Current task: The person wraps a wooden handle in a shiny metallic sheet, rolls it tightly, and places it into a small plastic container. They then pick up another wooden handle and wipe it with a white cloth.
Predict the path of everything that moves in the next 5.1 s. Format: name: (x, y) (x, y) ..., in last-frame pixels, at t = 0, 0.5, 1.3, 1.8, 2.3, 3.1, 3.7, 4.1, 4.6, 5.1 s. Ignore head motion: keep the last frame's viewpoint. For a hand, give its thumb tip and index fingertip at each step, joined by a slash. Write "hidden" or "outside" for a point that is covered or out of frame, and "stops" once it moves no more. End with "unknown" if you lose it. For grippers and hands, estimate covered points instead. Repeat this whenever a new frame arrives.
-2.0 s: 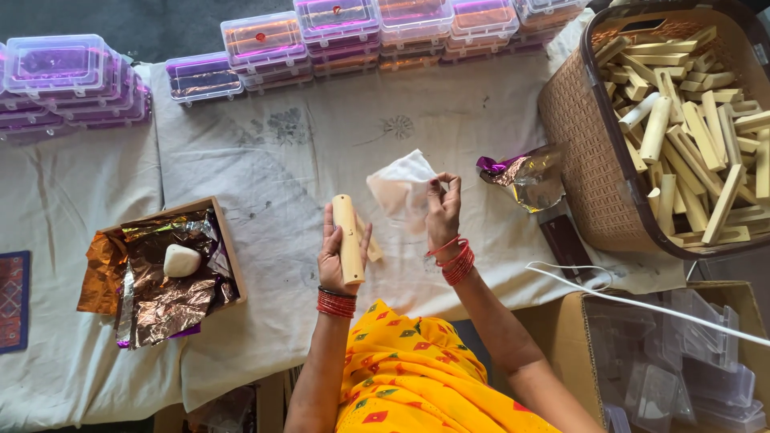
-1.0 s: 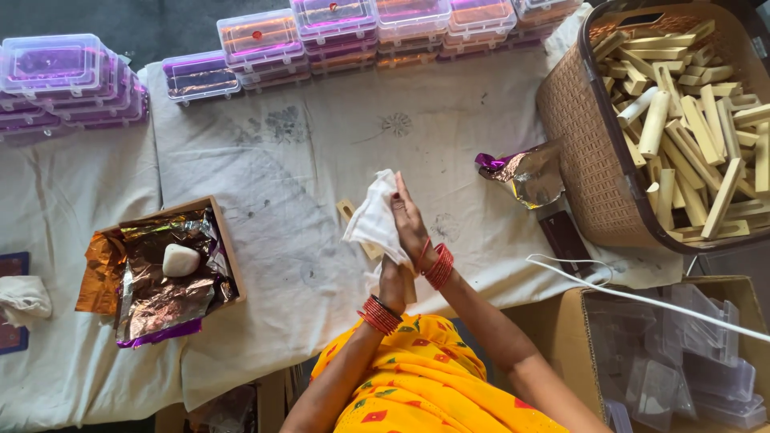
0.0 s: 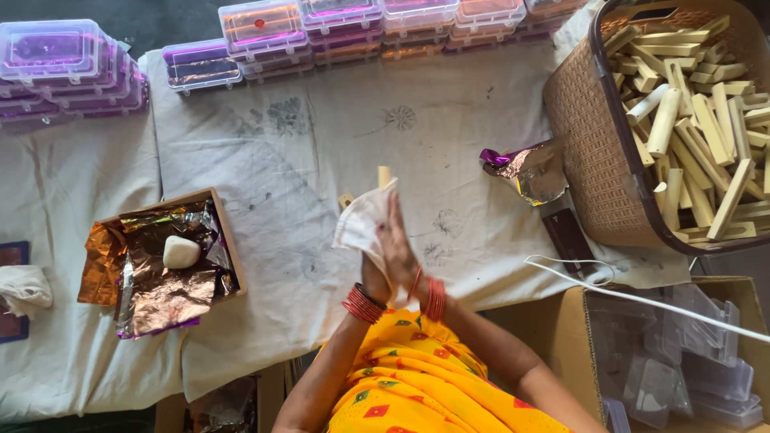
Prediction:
white cloth: (363, 225) (361, 225) (360, 218) (364, 212) (394, 208) (370, 219) (372, 212) (342, 220) (381, 225) (359, 251)
rounded wooden handle with small holes: (385, 209) hidden hidden hidden (402, 265) (393, 261) (386, 258) (372, 242) (365, 244) hidden
left hand: (366, 241)/(380, 219) (350, 241)/(363, 218) (342, 227)/(369, 200) (344, 219)/(374, 195) (370, 237)/(402, 214) (352, 233)/(378, 213) (396, 251)/(390, 212) (379, 227)/(359, 200) (359, 225)/(353, 201) (367, 248)/(373, 224)
right hand: (382, 227)/(394, 193) (377, 245)/(377, 216) (374, 246)/(375, 210) (383, 236)/(394, 206) (408, 191)/(410, 172) (391, 235)/(396, 211) (414, 191)/(394, 189) (390, 239)/(381, 223) (397, 223)/(393, 226) (364, 264)/(371, 225)

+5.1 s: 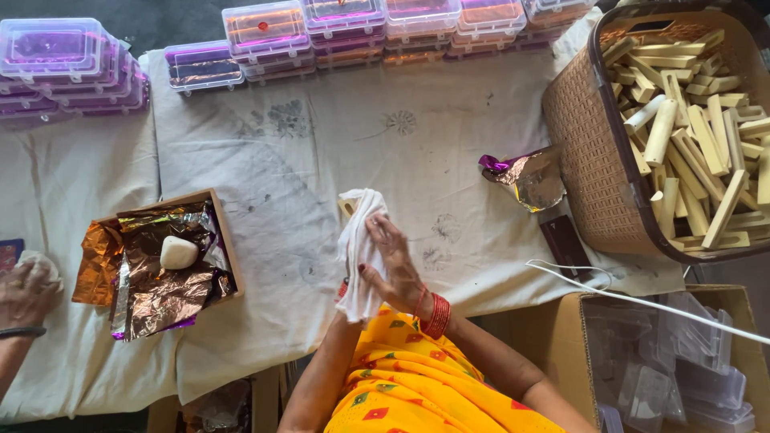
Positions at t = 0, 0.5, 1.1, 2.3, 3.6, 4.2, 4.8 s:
white cloth: (360, 250) (386, 252) (379, 262) (417, 259) (388, 267) (385, 247) (388, 234)
rounded wooden handle with small holes: hidden hidden (369, 217) (396, 236) (370, 215) (379, 216) (383, 221)
left hand: (366, 247)/(372, 224) (362, 218)/(368, 191) (341, 214)/(363, 186) (404, 227)/(379, 193) (350, 202)/(359, 175) (353, 208)/(373, 184) (361, 218)/(383, 199)
right hand: (364, 263)/(372, 224) (381, 242)/(396, 202) (381, 235)/(394, 201) (411, 221)/(393, 203) (374, 224)/(375, 198) (399, 225)/(416, 180) (379, 246)/(396, 208)

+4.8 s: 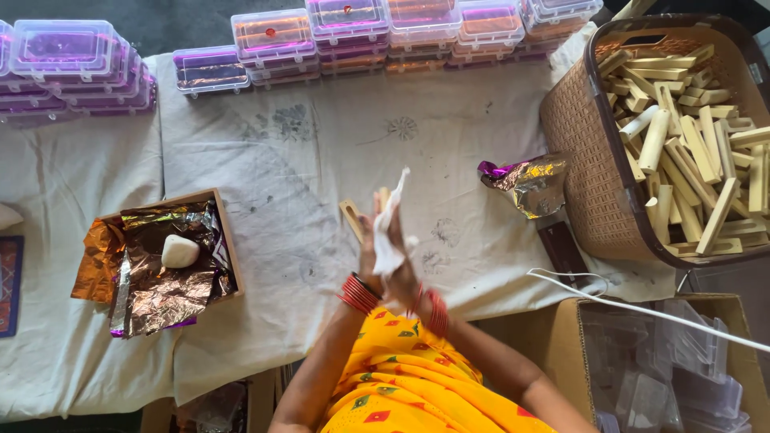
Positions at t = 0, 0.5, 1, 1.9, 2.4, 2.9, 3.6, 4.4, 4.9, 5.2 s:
white cloth: (387, 235) (388, 226) (401, 248) (418, 232) (383, 258) (391, 279) (394, 252) (395, 254) (403, 240) (363, 245)
rounded wooden handle with small holes: (383, 223) (406, 272) (418, 286) (394, 274) (382, 242) (390, 249) hidden hidden hidden (371, 214)
left hand: (361, 219)/(383, 201) (391, 244)/(396, 228) (401, 271)/(410, 252) (397, 262)/(406, 236) (375, 236)/(384, 216) (396, 254)/(386, 225) (399, 261)/(392, 237) (411, 269)/(412, 247) (399, 262)/(405, 241) (362, 232)/(377, 213)
right hand: (378, 247)/(396, 209) (388, 249)/(393, 218) (411, 237)/(411, 212) (428, 215)/(416, 208) (390, 279)/(388, 276) (401, 243)/(406, 219) (408, 217)/(414, 187) (408, 221)/(418, 188) (414, 217)/(426, 183) (382, 275)/(389, 233)

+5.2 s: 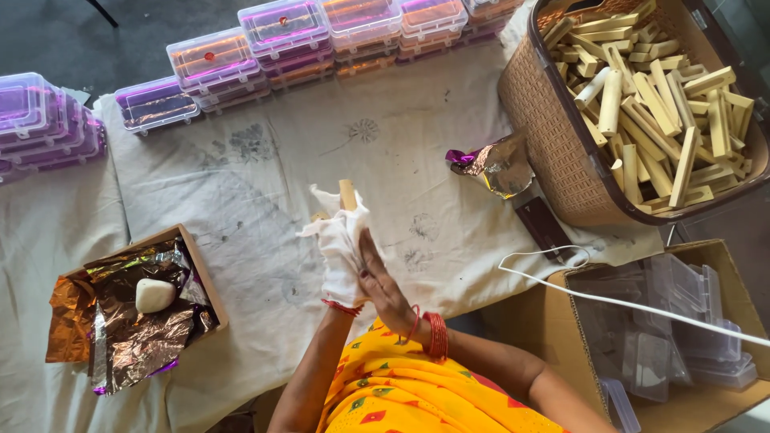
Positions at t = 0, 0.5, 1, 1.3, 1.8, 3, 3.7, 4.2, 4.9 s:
white cloth: (342, 247) (356, 236) (362, 223) (338, 234) (362, 218) (353, 234) (351, 239) (347, 233) (351, 218)
rounded wooden handle with small holes: (349, 214) (369, 243) (390, 273) (387, 267) (383, 259) (355, 206) (344, 212) hidden hidden
left hand: (342, 233)/(356, 212) (369, 250)/(370, 221) (322, 234)/(336, 206) (321, 222)/(339, 191) (348, 239)/(371, 224) (315, 229)/(359, 202) (311, 230)/(342, 204) (353, 229)/(363, 209) (327, 232)/(358, 208)
right hand: (366, 273)/(366, 231) (374, 226)/(380, 183) (376, 207)/(382, 171) (364, 257)/(368, 215) (376, 207)/(384, 170) (376, 244)/(374, 218) (359, 278)/(359, 240) (367, 242)/(375, 200) (364, 241)/(376, 206)

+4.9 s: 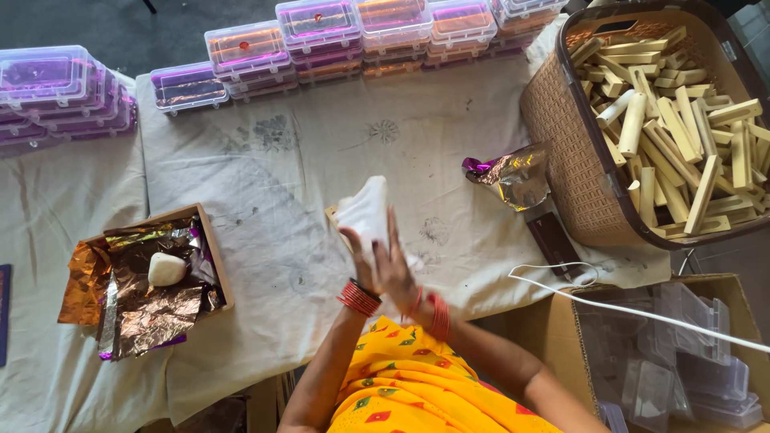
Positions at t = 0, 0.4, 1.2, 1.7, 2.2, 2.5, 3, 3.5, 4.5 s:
white cloth: (367, 220) (371, 223) (390, 208) (409, 232) (408, 235) (412, 259) (435, 268) (456, 276) (452, 279)
rounded wooden handle with small holes: hidden hidden (383, 247) (369, 233) (371, 231) (370, 229) (391, 251) (407, 267) (406, 270)
left hand: (342, 233)/(373, 212) (372, 252)/(388, 234) (364, 226)/(384, 215) (363, 232)/(367, 204) (365, 232)/(356, 197) (349, 223)/(352, 195) (379, 248)/(376, 211) (397, 261)/(401, 220) (408, 256)/(413, 225)
right hand: (378, 243)/(392, 211) (387, 214)/(405, 178) (421, 195)/(397, 187) (430, 217)/(403, 206) (414, 224)/(387, 213) (392, 249)/(384, 222) (382, 270)/(386, 241) (419, 281)/(420, 256) (435, 300)/(433, 281)

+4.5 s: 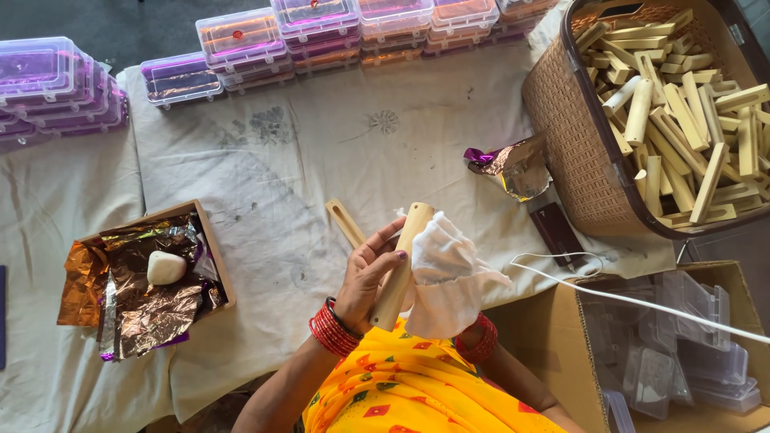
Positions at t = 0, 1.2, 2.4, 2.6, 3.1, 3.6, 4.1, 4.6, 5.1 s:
white cloth: (448, 274) (443, 275) (414, 295) stops
rounded wooden handle with small holes: (401, 267) (397, 264) (348, 257) (360, 255) (383, 248) (377, 243) stops
wooden handle with long slot: (348, 226) (348, 226) (357, 210) (372, 178) (385, 169) (398, 115) (417, 91) (437, 118) (457, 141)
left hand: (402, 254)/(407, 221) (399, 266)/(393, 215) (330, 261)/(335, 225) (350, 259)/(351, 225) (374, 242)/(382, 220) (364, 234)/(373, 214) (361, 238)/(369, 222) (359, 233)/(366, 213) (359, 238)/(366, 223)
right hand: (431, 292)/(429, 274) (411, 274)/(408, 264) (372, 233)/(371, 229) (413, 222)/(404, 223) (402, 230)/(405, 216) (394, 229)/(396, 217) (393, 236)/(395, 225) (393, 222)/(398, 213) (391, 235)/(395, 225)

